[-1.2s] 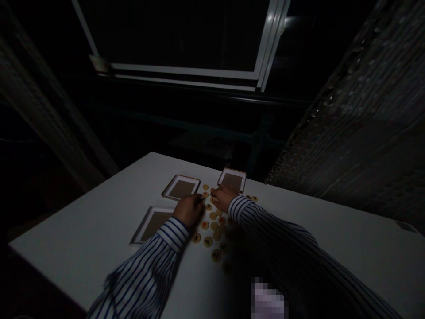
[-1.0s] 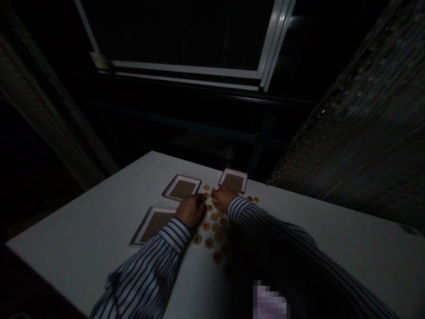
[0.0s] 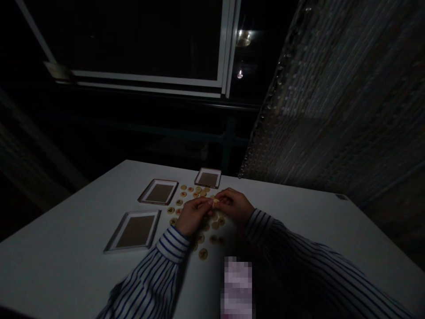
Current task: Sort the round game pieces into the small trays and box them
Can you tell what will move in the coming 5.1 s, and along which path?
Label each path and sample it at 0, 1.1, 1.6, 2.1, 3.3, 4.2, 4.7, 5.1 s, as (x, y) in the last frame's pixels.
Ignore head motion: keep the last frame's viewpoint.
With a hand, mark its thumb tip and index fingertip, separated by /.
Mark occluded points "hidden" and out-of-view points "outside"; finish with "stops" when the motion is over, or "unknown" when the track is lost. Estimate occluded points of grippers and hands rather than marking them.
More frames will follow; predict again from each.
round wooden piece with red character: (216, 201) (257, 218) hidden hidden hidden hidden hidden hidden
round wooden piece with red character: (183, 193) (183, 193) (183, 193) (183, 193) hidden hidden (206, 200) (239, 213)
left hand: (213, 201)/(215, 202) (245, 212)/(244, 210) (237, 216)/(237, 214) (237, 217)/(236, 215) (196, 202)/(194, 200) (185, 194)/(185, 194) (207, 201)/(208, 193) (242, 217)/(240, 207)
right hand: (214, 205)/(214, 200) (258, 221)/(255, 217) (252, 225)/(253, 223) (252, 230)/(256, 228) (248, 205)/(247, 208) (205, 197)/(206, 200) (215, 200)/(213, 199) (241, 213)/(240, 212)

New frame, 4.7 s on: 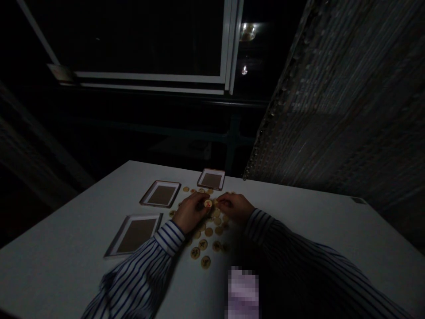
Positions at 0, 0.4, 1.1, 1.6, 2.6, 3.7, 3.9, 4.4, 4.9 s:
round wooden piece with red character: (209, 204) (246, 221) (268, 231) hidden hidden hidden hidden hidden hidden
round wooden piece with red character: (193, 191) (193, 191) (193, 191) (193, 191) (193, 191) (193, 191) (197, 193) (209, 200) (224, 209)
left hand: (210, 206)/(210, 197) (247, 225)/(245, 213) (268, 233)/(265, 225) (248, 225)/(246, 220) (246, 227)/(246, 220) (185, 201)/(186, 197) (191, 194)/(194, 191) (194, 191)/(196, 188) (226, 214)/(228, 200)
right hand: (218, 204)/(216, 203) (246, 221)/(245, 219) (267, 236)/(261, 226) (270, 233)/(267, 227) (267, 238)/(271, 237) (229, 206)/(230, 208) (218, 201)/(219, 203) (219, 201)/(220, 203) (227, 210)/(227, 207)

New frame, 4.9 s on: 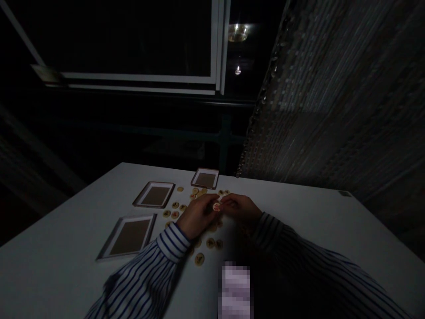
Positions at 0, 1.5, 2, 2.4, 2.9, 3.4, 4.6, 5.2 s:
round wooden piece with red character: (216, 206) (269, 225) hidden hidden hidden hidden hidden hidden
left hand: (218, 211)/(220, 198) (242, 219)/(240, 215) (238, 220)/(237, 216) (237, 220)/(236, 217) (236, 221)/(236, 219) (235, 222)/(236, 220) (203, 248)/(207, 240) (234, 251)/(235, 246)
right hand: (219, 207)/(220, 205) (267, 228)/(264, 221) (268, 228)/(264, 222) (267, 228)/(266, 224) (265, 227)/(265, 224) (265, 227)/(265, 226) (219, 248)/(221, 243) (237, 254)/(241, 251)

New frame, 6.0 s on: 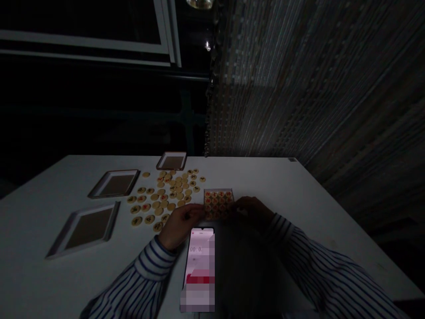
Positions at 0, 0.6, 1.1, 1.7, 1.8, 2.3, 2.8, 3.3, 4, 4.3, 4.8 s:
round wooden piece with black character: (184, 216) (184, 216) (184, 216) (185, 212) (193, 211) hidden hidden hidden hidden hidden hidden
left hand: (205, 213)/(206, 209) (193, 212)/(194, 208) (173, 220)/(173, 213) (185, 215)/(185, 207) (193, 216)/(193, 207) (216, 210)/(217, 208) (220, 208)/(220, 209) (184, 205)/(185, 202) (166, 210)/(167, 206) (158, 230)/(158, 220) (162, 226)/(162, 216)
right hand: (235, 214)/(232, 211) (236, 216)/(233, 213) (220, 214)/(223, 211) (210, 212)/(209, 212) (210, 211)/(207, 211) (223, 209)/(219, 209) (223, 212)/(222, 210) (225, 215)/(222, 212) (224, 216)/(222, 212) (215, 215)/(213, 213) (197, 224)/(192, 217)

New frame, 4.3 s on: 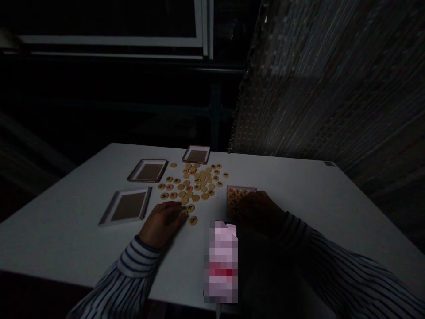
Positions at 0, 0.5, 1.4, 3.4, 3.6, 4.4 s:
left hand: (185, 218)/(184, 208) (188, 215)/(188, 206) (222, 212)/(221, 204) (211, 192)/(211, 191) (208, 189)/(207, 189) (216, 193)/(214, 189)
right hand: (240, 212)/(238, 210) (222, 218)/(216, 211) (225, 207)/(222, 204) (241, 214)/(239, 212) (241, 213)/(240, 212) (241, 207)/(243, 207)

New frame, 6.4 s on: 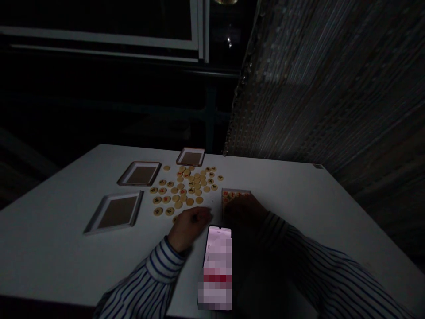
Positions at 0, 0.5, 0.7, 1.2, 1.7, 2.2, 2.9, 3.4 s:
round wooden piece with black character: (170, 211) (170, 211) (170, 211) (170, 211) (169, 210) (184, 207) (220, 203) (225, 203)
left hand: (211, 216)/(211, 210) (211, 219)/(212, 213) (212, 219)/(212, 213) (178, 216)/(178, 209) (170, 215)/(170, 209) (185, 212)/(186, 203) (219, 204)/(217, 199) (221, 201)/(223, 200)

